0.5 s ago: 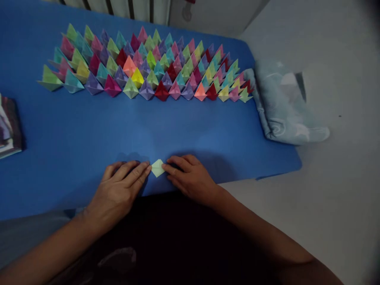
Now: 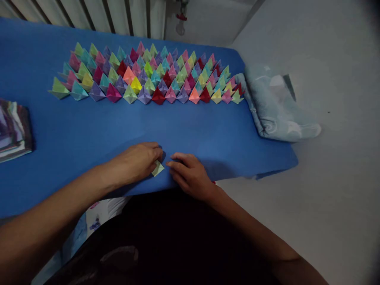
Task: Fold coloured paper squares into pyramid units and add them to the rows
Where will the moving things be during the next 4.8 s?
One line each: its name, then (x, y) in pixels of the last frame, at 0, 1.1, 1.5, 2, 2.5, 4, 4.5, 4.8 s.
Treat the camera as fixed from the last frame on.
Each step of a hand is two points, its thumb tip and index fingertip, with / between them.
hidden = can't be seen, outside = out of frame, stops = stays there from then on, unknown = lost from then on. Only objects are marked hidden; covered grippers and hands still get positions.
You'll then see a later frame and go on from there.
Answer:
light green origami unit: (158, 168) (162, 159) (162, 155) (162, 159) (162, 157) (161, 158) stops
left hand: (154, 161)/(158, 163) (159, 161)/(157, 160) (157, 153)/(155, 158) (156, 162)/(159, 161) (157, 157)/(156, 162) (147, 169)/(159, 162) (145, 159)/(149, 156) (159, 158)/(158, 158)
right hand: (172, 170)/(164, 164) (163, 161)/(166, 168) (164, 156)/(163, 157) (169, 163)/(166, 163) (165, 157)/(167, 162) (169, 157)/(170, 162) (172, 158)/(169, 158) (161, 157)/(155, 155)

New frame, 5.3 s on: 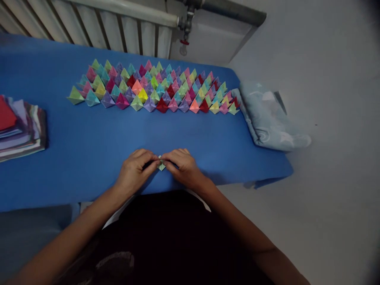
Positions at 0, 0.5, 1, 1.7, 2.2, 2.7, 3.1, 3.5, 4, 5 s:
light green origami unit: (161, 164) (162, 161) (158, 166) (175, 183) (171, 186) (172, 179) (163, 173) (168, 178) (172, 190) (173, 186)
left hand: (159, 160)/(159, 160) (155, 160)/(155, 159) (159, 170)/(156, 159) (174, 181)/(178, 176) (169, 181)/(171, 182) (170, 182)/(173, 173) (160, 173)/(161, 169) (168, 179)/(169, 165) (169, 184)/(176, 175) (171, 176)/(173, 175)
right hand: (163, 161)/(159, 161) (170, 160)/(166, 162) (171, 170)/(166, 171) (178, 179)/(173, 177) (174, 178)/(170, 182) (174, 178)/(171, 181) (174, 186)/(173, 180) (180, 177)/(175, 177) (181, 180)/(176, 181) (177, 177)/(169, 175)

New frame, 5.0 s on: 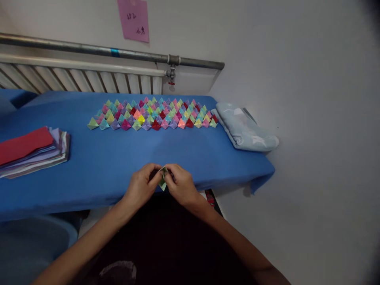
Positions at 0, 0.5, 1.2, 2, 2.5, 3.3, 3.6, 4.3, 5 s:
light green origami unit: (163, 179) (162, 180) (162, 176) (162, 174) (158, 172) (160, 171) (162, 159) (136, 114) (133, 90)
left hand: (161, 171)/(163, 171) (160, 170)/(161, 174) (163, 168)/(165, 167) (156, 178)/(156, 169) (142, 169)/(144, 163) (149, 144)/(151, 143) (146, 143)/(152, 145) (151, 147)/(155, 149) (152, 149)/(156, 150)
right hand: (166, 172)/(160, 172) (166, 171)/(162, 176) (169, 169)/(164, 166) (170, 174)/(164, 166) (168, 177)/(161, 175) (171, 173)/(168, 175) (172, 159)/(170, 161) (145, 115)/(145, 118) (140, 90)/(138, 92)

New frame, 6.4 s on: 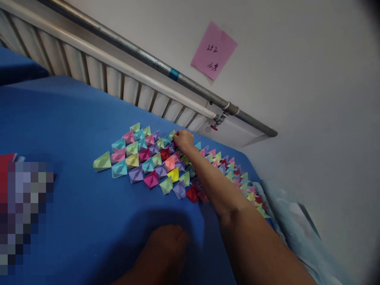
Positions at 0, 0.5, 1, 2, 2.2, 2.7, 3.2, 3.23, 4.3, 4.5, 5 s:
red paper square: (5, 179) (5, 179) (5, 179) (5, 179) (5, 179) (5, 179) (5, 179) (5, 179) outside outside outside
left hand: (176, 241)/(182, 248) (176, 240)/(182, 249) (176, 237)/(180, 245) (176, 239)/(184, 246) (176, 237)/(183, 246) (176, 240)/(184, 246) (179, 238)/(183, 242) (179, 238)/(183, 241) outside/(1, 223) outside outside
right hand: (177, 136)/(174, 136) (195, 136)/(190, 137) (202, 183)/(197, 187) (175, 135)/(173, 136) (176, 135)/(173, 136) (181, 133)/(178, 129) (211, 247)/(204, 245) (213, 255)/(205, 252) outside outside outside/(194, 280)

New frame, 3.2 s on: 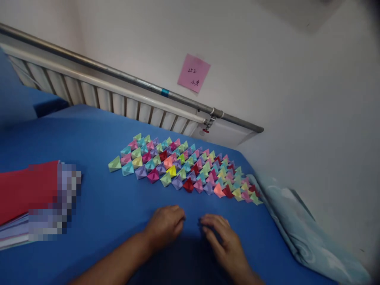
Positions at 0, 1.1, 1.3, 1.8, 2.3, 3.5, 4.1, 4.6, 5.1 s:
red paper square: (27, 188) (10, 181) (17, 184) (21, 186) (137, 236) (172, 242) (160, 251) (159, 245) (162, 247)
left hand: (178, 219)/(182, 222) (43, 209)/(52, 206) (41, 215)/(51, 217) (15, 223)/(22, 224) outside outside/(133, 255) outside/(158, 279) outside/(161, 284) (159, 269)/(155, 266)
right hand: (204, 224)/(198, 224) (207, 263)/(196, 259) (208, 262)/(196, 258) (201, 263)/(194, 252) (202, 272)/(196, 250) outside outside/(199, 276) outside outside/(199, 268)

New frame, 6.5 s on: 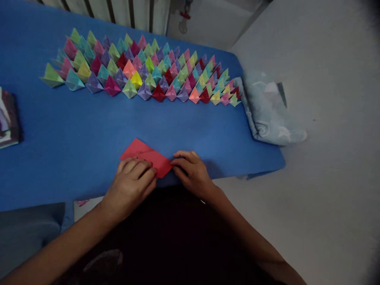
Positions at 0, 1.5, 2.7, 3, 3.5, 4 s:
red paper square: (147, 158) (147, 155) (145, 161) (145, 162) (146, 163) (155, 175)
left hand: (155, 174)/(156, 172) (152, 162)/(146, 165) (149, 183)/(149, 174) (150, 187)/(147, 174) (149, 187)/(147, 175) (148, 181)/(152, 177)
right hand: (174, 165)/(169, 164) (173, 160)/(173, 165) (170, 172)/(165, 169) (165, 183)/(158, 169) (167, 185)/(159, 179) (157, 191)/(157, 165)

